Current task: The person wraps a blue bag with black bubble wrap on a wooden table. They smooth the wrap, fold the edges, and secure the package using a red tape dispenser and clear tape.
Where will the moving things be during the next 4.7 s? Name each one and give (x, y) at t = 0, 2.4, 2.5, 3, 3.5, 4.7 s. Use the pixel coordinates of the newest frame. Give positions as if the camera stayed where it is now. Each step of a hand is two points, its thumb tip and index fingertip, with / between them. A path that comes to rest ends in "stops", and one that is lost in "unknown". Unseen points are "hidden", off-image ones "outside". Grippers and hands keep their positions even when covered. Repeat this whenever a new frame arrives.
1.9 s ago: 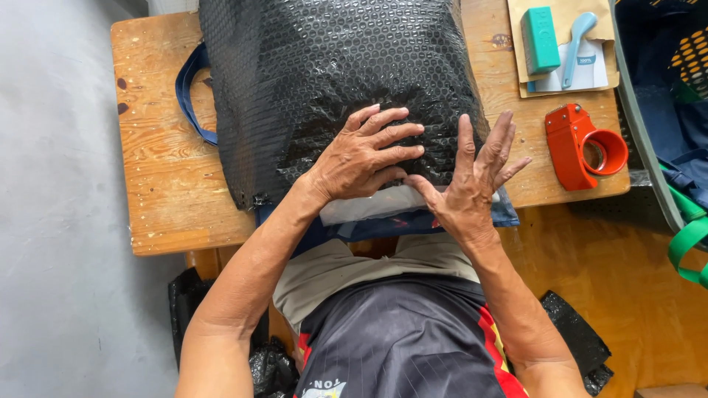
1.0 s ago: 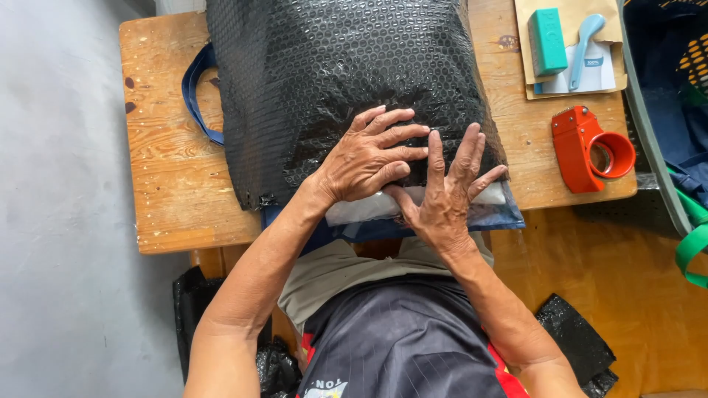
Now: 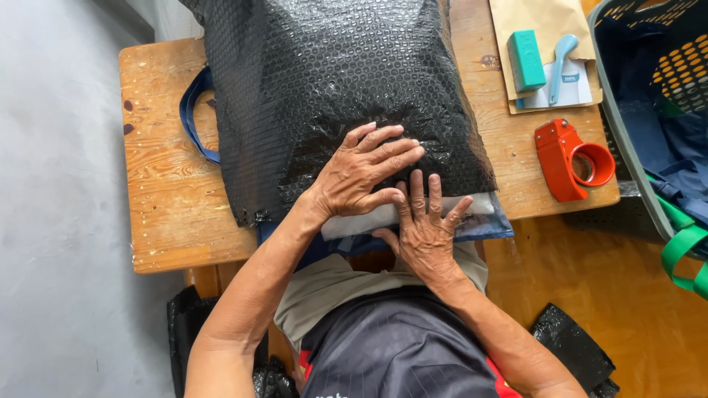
black bubble wrap sheet: (343, 105) outside outside (369, 124) (364, 150) (353, 137)
blue bag with white contents: (371, 229) hidden hidden (183, 160) (178, 153) (178, 153)
right hand: (372, 229)/(398, 183) outside outside (476, 226)/(484, 209) (625, 173)/(524, 125) (466, 34)/(474, 27)

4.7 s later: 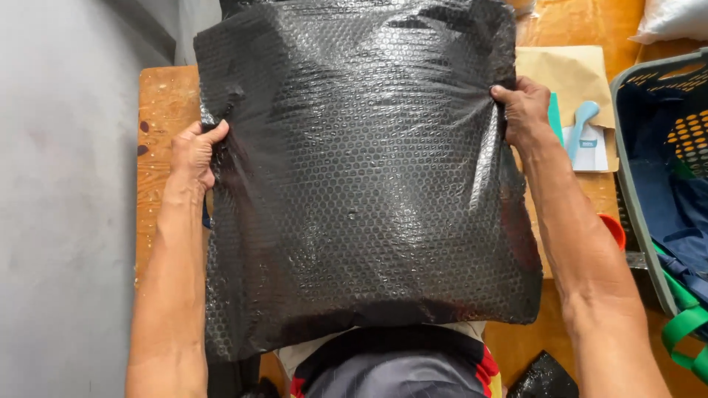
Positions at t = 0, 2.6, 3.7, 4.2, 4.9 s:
black bubble wrap sheet: (365, 177) outside (376, 141) (380, 150) (391, 136)
left hand: (228, 119)/(221, 121) outside (249, 312)/(255, 301) (239, 280)/(247, 245) (378, 115)/(362, 85)
right hand: (488, 86)/(496, 80) outside (538, 261)/(546, 278) (532, 195)/(538, 186) (386, 228)/(389, 172)

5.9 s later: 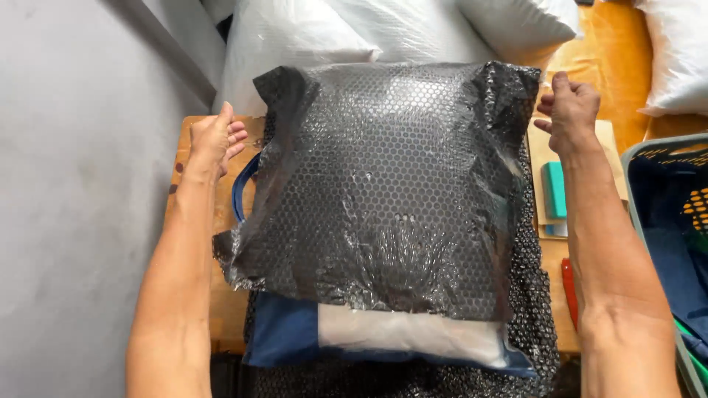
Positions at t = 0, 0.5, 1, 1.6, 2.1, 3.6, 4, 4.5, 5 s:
black bubble wrap sheet: (387, 193) (390, 209) (383, 214) (383, 214) (385, 197) (388, 180) (386, 179) (393, 184) (393, 172)
left hand: (228, 103)/(235, 117) (263, 80)/(252, 79) (245, 148)/(233, 137) (232, 381)/(231, 340) (274, 350)/(253, 321) (379, 373)/(375, 343) (374, 375)/(371, 340) (376, 381)/(371, 344) (380, 383)/(374, 344)
right hand: (561, 70)/(555, 87) (542, 49)/(523, 62) (531, 158)/(538, 142) outside/(558, 348) (472, 368)/(517, 332) (379, 324)/(341, 316) (368, 305)/(343, 303) (381, 317)/(342, 306) (375, 301)/(339, 290)

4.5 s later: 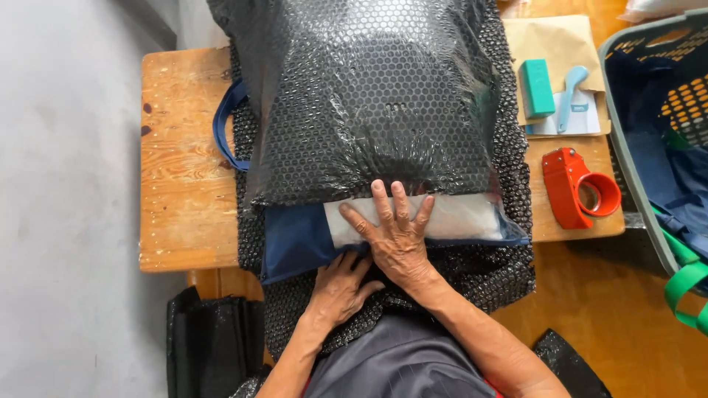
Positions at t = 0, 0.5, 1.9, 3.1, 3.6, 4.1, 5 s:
black bubble wrap sheet: (376, 122) (375, 109) (370, 156) (370, 130) (369, 119) stops
blue bag with white contents: (382, 227) (379, 222) (218, 114) stops
left hand: (382, 284)/(373, 254) (386, 286)/(377, 253) (290, 304)/(278, 293) (125, 203)/(208, 167) (121, 204)/(210, 168) (125, 193)/(193, 154) (343, 126)/(338, 116)
right hand: (381, 218)/(341, 206) (373, 208)/(336, 197) (485, 285)/(511, 264) (583, 165)/(596, 141) (407, 130)/(407, 110) (404, 118)/(402, 113) (398, 110)/(399, 110)

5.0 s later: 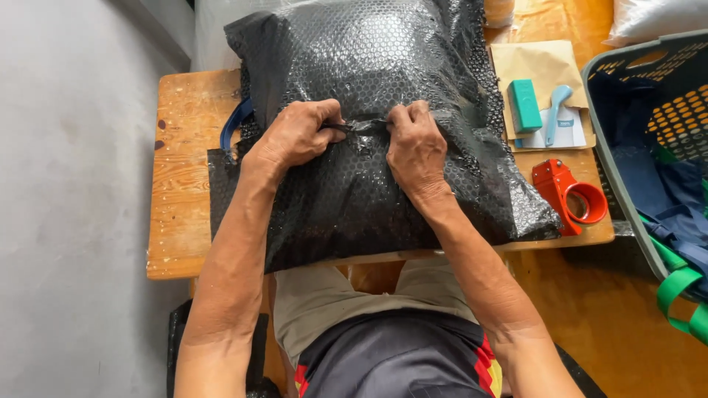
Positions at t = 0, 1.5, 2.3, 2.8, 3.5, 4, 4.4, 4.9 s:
black bubble wrap sheet: (371, 138) (350, 135) (352, 144) (375, 130) (377, 132) (384, 125) (385, 129) (381, 130)
left hand: (342, 137)/(338, 129) (231, 175)/(231, 167) (203, 166)/(183, 168) (404, 172)/(397, 122) (425, 184)/(423, 141) (427, 184)/(423, 141) (430, 184)/(424, 142) (435, 183)/(419, 134)
right hand: (392, 123)/(393, 122) (331, 157)/(377, 130) (334, 157)/(379, 126) (355, 154)/(386, 127) (488, 143)/(482, 153) (513, 138)/(508, 128) (520, 137)/(537, 119) (418, 129)/(421, 103)

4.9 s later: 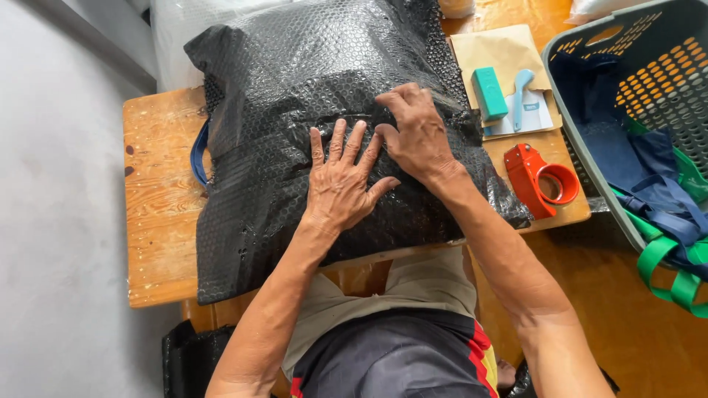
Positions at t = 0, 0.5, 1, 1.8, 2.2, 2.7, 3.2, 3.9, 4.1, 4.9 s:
black bubble wrap sheet: (343, 133) (332, 133) (328, 134) (339, 124) (335, 132) (333, 139) (333, 137) (338, 134) stops
left hand: (401, 180)/(381, 133) (379, 172)/(336, 110) (323, 194)/(319, 102) (267, 32)/(248, 24) (310, 132)/(307, 118) (297, 146)/(289, 136) (300, 138)/(293, 131) (377, 181)/(365, 139) stops
right hand: (381, 128)/(379, 102) (349, 146)/(359, 139) (312, 174)/(321, 132) (304, 174)/(310, 129) (306, 176)/(316, 130) (362, 137)/(361, 114) (360, 128)/(364, 119) (404, 94)/(404, 87) (425, 102)/(417, 96) (363, 168)/(381, 124)

